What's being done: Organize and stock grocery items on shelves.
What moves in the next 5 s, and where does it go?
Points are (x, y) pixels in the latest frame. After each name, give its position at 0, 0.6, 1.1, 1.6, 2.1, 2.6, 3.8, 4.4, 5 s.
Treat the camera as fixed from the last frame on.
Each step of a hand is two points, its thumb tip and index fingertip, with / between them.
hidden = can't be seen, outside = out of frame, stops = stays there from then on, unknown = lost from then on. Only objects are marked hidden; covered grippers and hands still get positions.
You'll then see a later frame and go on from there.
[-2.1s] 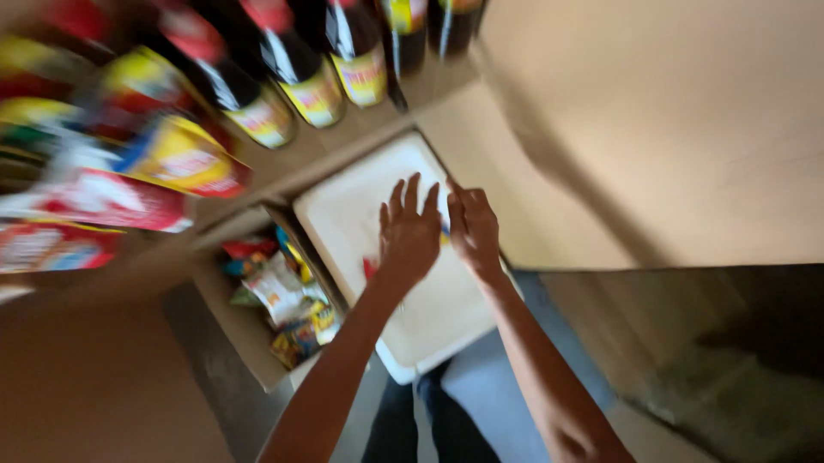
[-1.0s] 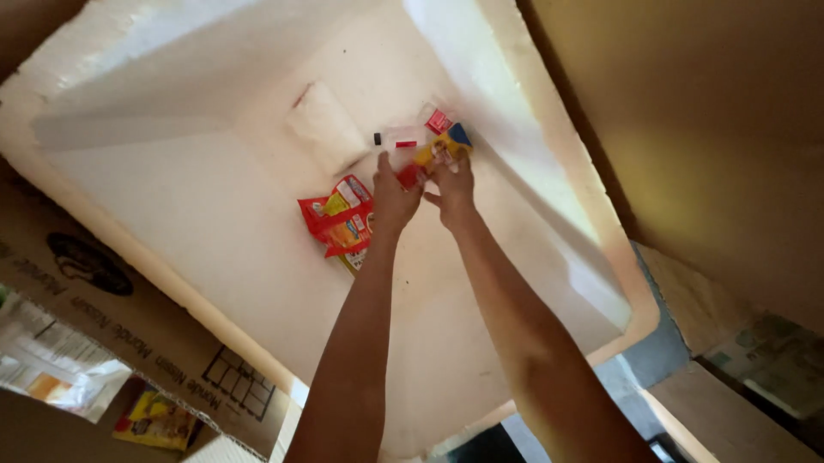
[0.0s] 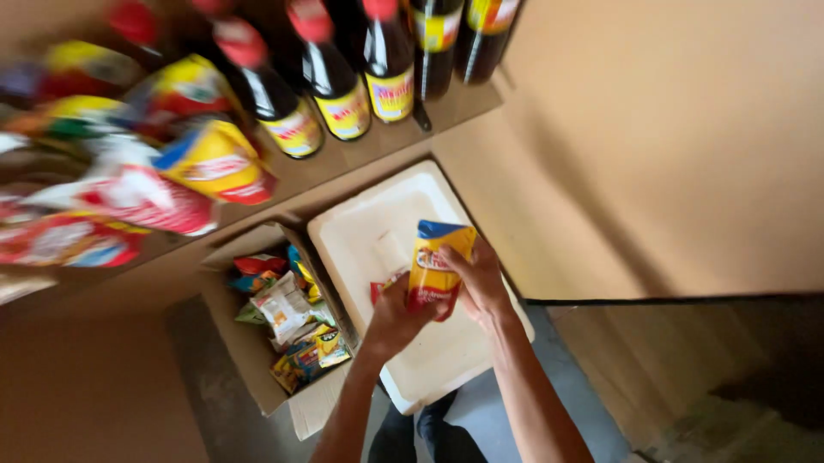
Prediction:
yellow Mang Tomas sauce pouch: (438, 266) (343, 285) (283, 307) (249, 267) (212, 234) (81, 228) (137, 180) (118, 167) (141, 192)
left hand: (446, 306)/(433, 282) (320, 289)/(308, 227) (224, 207)/(248, 198) (263, 278)/(292, 252) (224, 249)/(243, 217) (107, 240)/(85, 138) (260, 281)/(179, 195) (246, 279)/(157, 203) (238, 278)/(185, 201)
right hand: (445, 250)/(446, 236) (346, 212)/(351, 192) (313, 190)/(286, 191) (286, 124)/(264, 125) (266, 168)/(246, 161) (213, 323)/(186, 194) (294, 262)/(270, 209) (308, 242)/(309, 231) (303, 258)/(274, 198)

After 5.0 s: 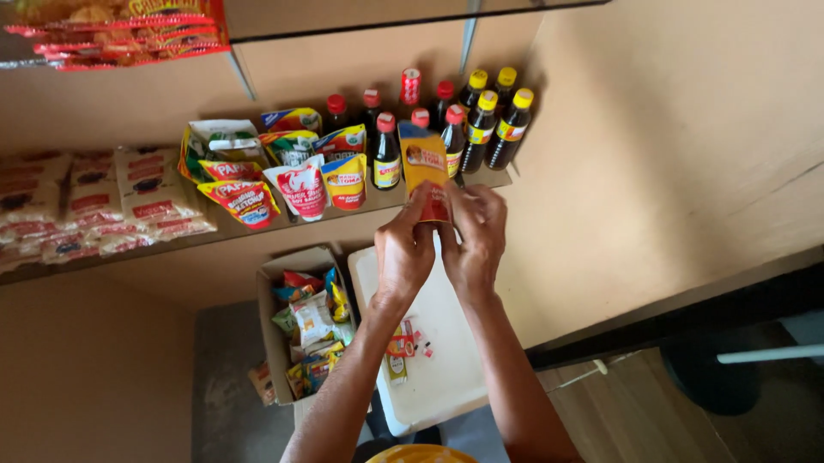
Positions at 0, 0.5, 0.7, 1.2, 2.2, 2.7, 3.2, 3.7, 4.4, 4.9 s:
yellow Mang Tomas sauce pouch: (426, 172) (446, 164) (444, 164) (430, 167) (465, 172) (440, 207) (439, 237) (432, 223) (320, 255) (276, 246)
left hand: (420, 219)/(425, 181) (445, 212)/(435, 171) (436, 215)/(429, 171) (432, 204)/(436, 183) (440, 211)/(419, 164) (439, 218)/(434, 184) (423, 203)/(436, 213) (395, 196)/(423, 192) (318, 275)/(313, 262) (269, 262)/(263, 242)
right hand: (447, 214)/(455, 183) (461, 209)/(461, 192) (457, 210)/(463, 178) (447, 210)/(445, 173) (470, 175)/(467, 160) (463, 181)/(478, 162) (464, 187)/(456, 187) (416, 218)/(417, 192) (328, 234)/(324, 220) (282, 233)/(283, 226)

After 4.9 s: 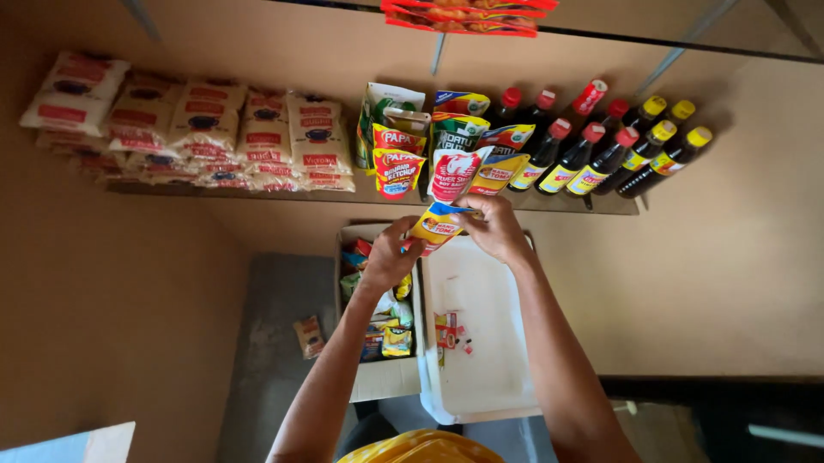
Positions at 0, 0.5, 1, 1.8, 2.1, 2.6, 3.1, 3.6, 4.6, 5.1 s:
yellow Mang Tomas sauce pouch: (436, 228) (436, 221) (436, 221) (439, 230) (441, 202) (427, 179) (424, 174) stops
red Papa banana ketchup pouch: (397, 174) (399, 169) (396, 168) (395, 158) (386, 164) (386, 164) (386, 164) (381, 163) (385, 166) (379, 159)
left hand: (423, 241)/(422, 219) (394, 177)/(373, 142) (388, 168)/(371, 138) (407, 163)/(413, 148) (396, 194)/(390, 184) (423, 216)/(410, 189) (414, 203)/(411, 188) (390, 202)/(391, 190) (381, 202)/(387, 193) (369, 200)/(374, 182)
right hand: (450, 218)/(451, 210) (452, 211)/(452, 206) (454, 212)/(451, 202) (455, 226)/(455, 222) (456, 197)/(454, 192) (436, 172)/(439, 161) (411, 178)/(431, 168) (412, 189)/(418, 187) (418, 201)/(422, 196) (393, 207)/(404, 186)

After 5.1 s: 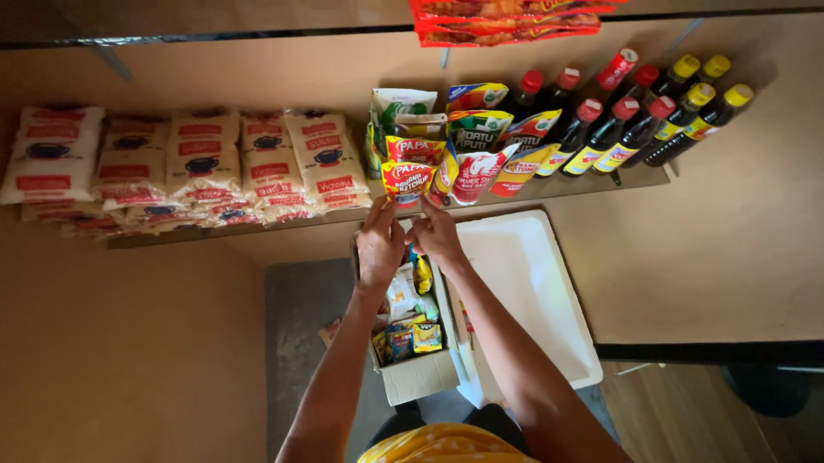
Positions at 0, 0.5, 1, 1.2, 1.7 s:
yellow Mang Tomas sauce pouch: (444, 175) (444, 175) (446, 178) (454, 185) (462, 195)
red Papa banana ketchup pouch: (407, 183) (386, 178) (399, 178) (405, 182) (410, 183)
left hand: (393, 220)/(395, 199) (388, 222)/(391, 199) (402, 175)/(408, 157) stops
right hand: (415, 218)/(421, 192) (428, 209)/(429, 203) (449, 185)/(455, 189) (461, 191)/(464, 192) (479, 197)/(477, 192)

